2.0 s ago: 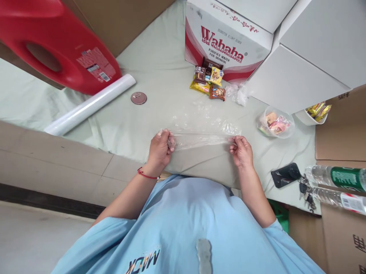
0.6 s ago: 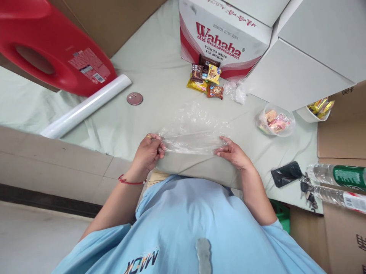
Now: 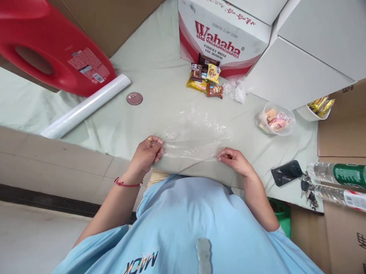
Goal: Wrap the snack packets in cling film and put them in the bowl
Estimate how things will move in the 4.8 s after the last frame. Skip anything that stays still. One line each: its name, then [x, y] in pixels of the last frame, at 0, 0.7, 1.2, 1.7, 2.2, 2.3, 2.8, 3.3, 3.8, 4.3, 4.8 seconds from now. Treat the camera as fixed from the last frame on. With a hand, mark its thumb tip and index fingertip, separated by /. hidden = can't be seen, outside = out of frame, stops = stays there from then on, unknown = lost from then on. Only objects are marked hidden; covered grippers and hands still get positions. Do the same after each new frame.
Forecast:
clear cling film sheet: [193, 135] [201, 131] [210, 133] [211, 135] [210, 134] [209, 134] [216, 139] [209, 133] [202, 136] [207, 138] [206, 140]
long yellow snack packet: [196, 84] [196, 84] [196, 84] [196, 84] [196, 84] [196, 84] [196, 84] [196, 84] [194, 83] [208, 111] [209, 128]
left hand: [166, 142]/[161, 143] [171, 144]/[175, 135] [180, 138]/[186, 135] [183, 149]/[186, 136] [180, 147]/[185, 137] [178, 141]/[184, 136] [194, 127]/[196, 124] [194, 126]/[195, 114] stops
right hand: [218, 162]/[217, 157] [223, 154]/[225, 155] [227, 161]/[230, 157] [241, 158]/[241, 155] [188, 157]/[180, 156] [186, 158]/[178, 154] [182, 160]/[180, 156] [189, 164]/[181, 158] [202, 90]/[202, 84] [212, 103]/[213, 111] [216, 137]/[211, 124]

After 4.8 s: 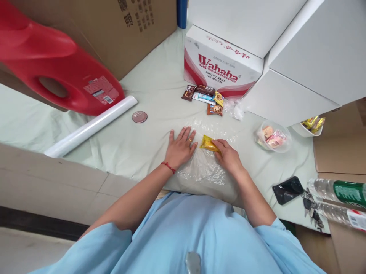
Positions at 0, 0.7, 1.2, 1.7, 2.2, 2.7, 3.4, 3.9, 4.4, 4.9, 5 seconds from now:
clear cling film sheet: [207, 156] [206, 155] [207, 153] [207, 144] [206, 141] [209, 145] [202, 146] [205, 150] [207, 149] [208, 151] [209, 153]
left hand: [197, 143]/[198, 130] [196, 143]/[197, 131] [176, 171]/[188, 158] [181, 143]/[180, 144] [178, 159]/[183, 156] [206, 160]/[215, 153] [205, 160]/[214, 153] [189, 153]/[191, 148] [195, 144]/[194, 143] [208, 166]/[217, 160] [205, 168]/[217, 161]
right hand: [217, 153]/[212, 141] [212, 160]/[209, 147] [226, 186]/[225, 177] [231, 154]/[230, 155] [222, 152]/[217, 148] [220, 132]/[223, 124] [211, 149]/[206, 148] [206, 165]/[197, 155] [205, 165]/[199, 161] [212, 172]/[205, 171] [221, 167]/[218, 162]

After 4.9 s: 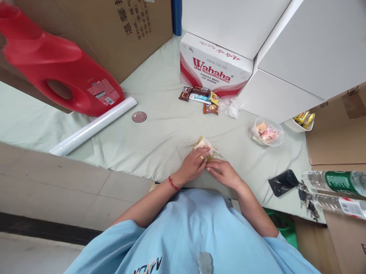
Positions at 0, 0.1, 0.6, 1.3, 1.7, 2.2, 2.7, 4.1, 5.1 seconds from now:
clear cling film sheet: [205, 147] [206, 149] [206, 147] [194, 145] [233, 140] [259, 129] stops
long yellow snack packet: [204, 146] [204, 147] [203, 146] [194, 145] [233, 139] [259, 128] stops
left hand: [205, 161]/[213, 155] [203, 163]/[214, 156] [200, 164]/[213, 152] [179, 160]/[184, 161] [178, 161]/[182, 162] [179, 160]/[183, 162] [179, 160]/[183, 162] [199, 136]/[196, 134] [188, 134]/[187, 133]
right hand: [208, 166]/[202, 166] [217, 161]/[214, 157] [218, 146]/[220, 149] [189, 150]/[196, 141] [241, 137]/[241, 132] [268, 121]/[264, 120] [270, 115]/[265, 111] [219, 140]/[222, 142] [221, 139]/[221, 138]

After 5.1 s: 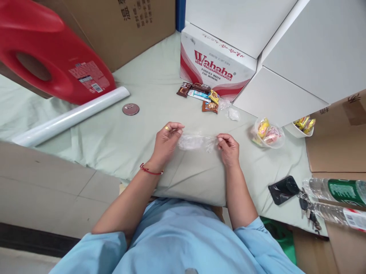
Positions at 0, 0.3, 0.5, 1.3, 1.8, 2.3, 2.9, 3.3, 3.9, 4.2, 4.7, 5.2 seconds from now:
clear cling film sheet: [197, 142] [200, 145] [200, 141] [194, 132] [207, 144] [208, 147] [196, 140] [189, 147] [198, 138] [192, 136] [193, 138] [190, 138]
left hand: [184, 130]/[183, 128] [197, 145]/[198, 143] [195, 147]/[197, 145] [170, 135]/[163, 134] [212, 177]/[219, 182] [209, 142]/[207, 147] [169, 129]/[164, 131] [160, 140]/[153, 130] [180, 142]/[178, 134] [167, 135]/[164, 132] [176, 128]/[168, 125] [148, 113]/[146, 111]
right hand: [220, 138]/[220, 138] [216, 141]/[207, 142] [208, 145]/[209, 143] [218, 141]/[221, 140] [233, 132]/[216, 135] [216, 143]/[214, 144] [222, 136]/[221, 138] [218, 139]/[216, 139] [217, 140]/[215, 139] [220, 138]/[218, 137] [220, 139]/[215, 136] [221, 140]/[219, 139]

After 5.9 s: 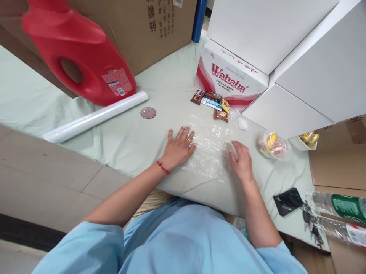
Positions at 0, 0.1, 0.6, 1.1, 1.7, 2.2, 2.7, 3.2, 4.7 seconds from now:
orange-brown snack packet: [221, 116] [221, 116] [221, 116] [220, 128] [209, 147] [210, 148] [210, 148] [210, 148] [199, 145]
small yellow snack packet: [225, 107] [225, 107] [225, 107] [225, 107] [225, 107] [225, 104] [234, 125] [243, 146] [243, 146]
blue snack packet: [211, 104] [211, 104] [211, 104] [211, 104] [211, 104] [211, 104] [211, 104] [211, 104] [218, 129]
right hand: [230, 151]/[228, 143] [218, 150]/[218, 138] [230, 128]/[228, 120] [224, 124]/[219, 124] [207, 153]/[202, 143] [225, 113]/[224, 109] unknown

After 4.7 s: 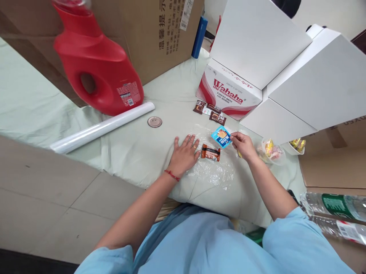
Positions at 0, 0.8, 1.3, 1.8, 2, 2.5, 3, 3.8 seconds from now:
blue snack packet: [222, 137] [206, 160] [211, 161] [210, 151] [210, 152] [211, 153] [213, 156] [212, 157]
right hand: [230, 135]/[230, 138] [208, 166]/[204, 156] [212, 165]/[209, 154] [213, 144]/[208, 145] [209, 146]/[207, 141] [210, 159]/[207, 146] [210, 163]/[209, 149] [207, 164]/[208, 150]

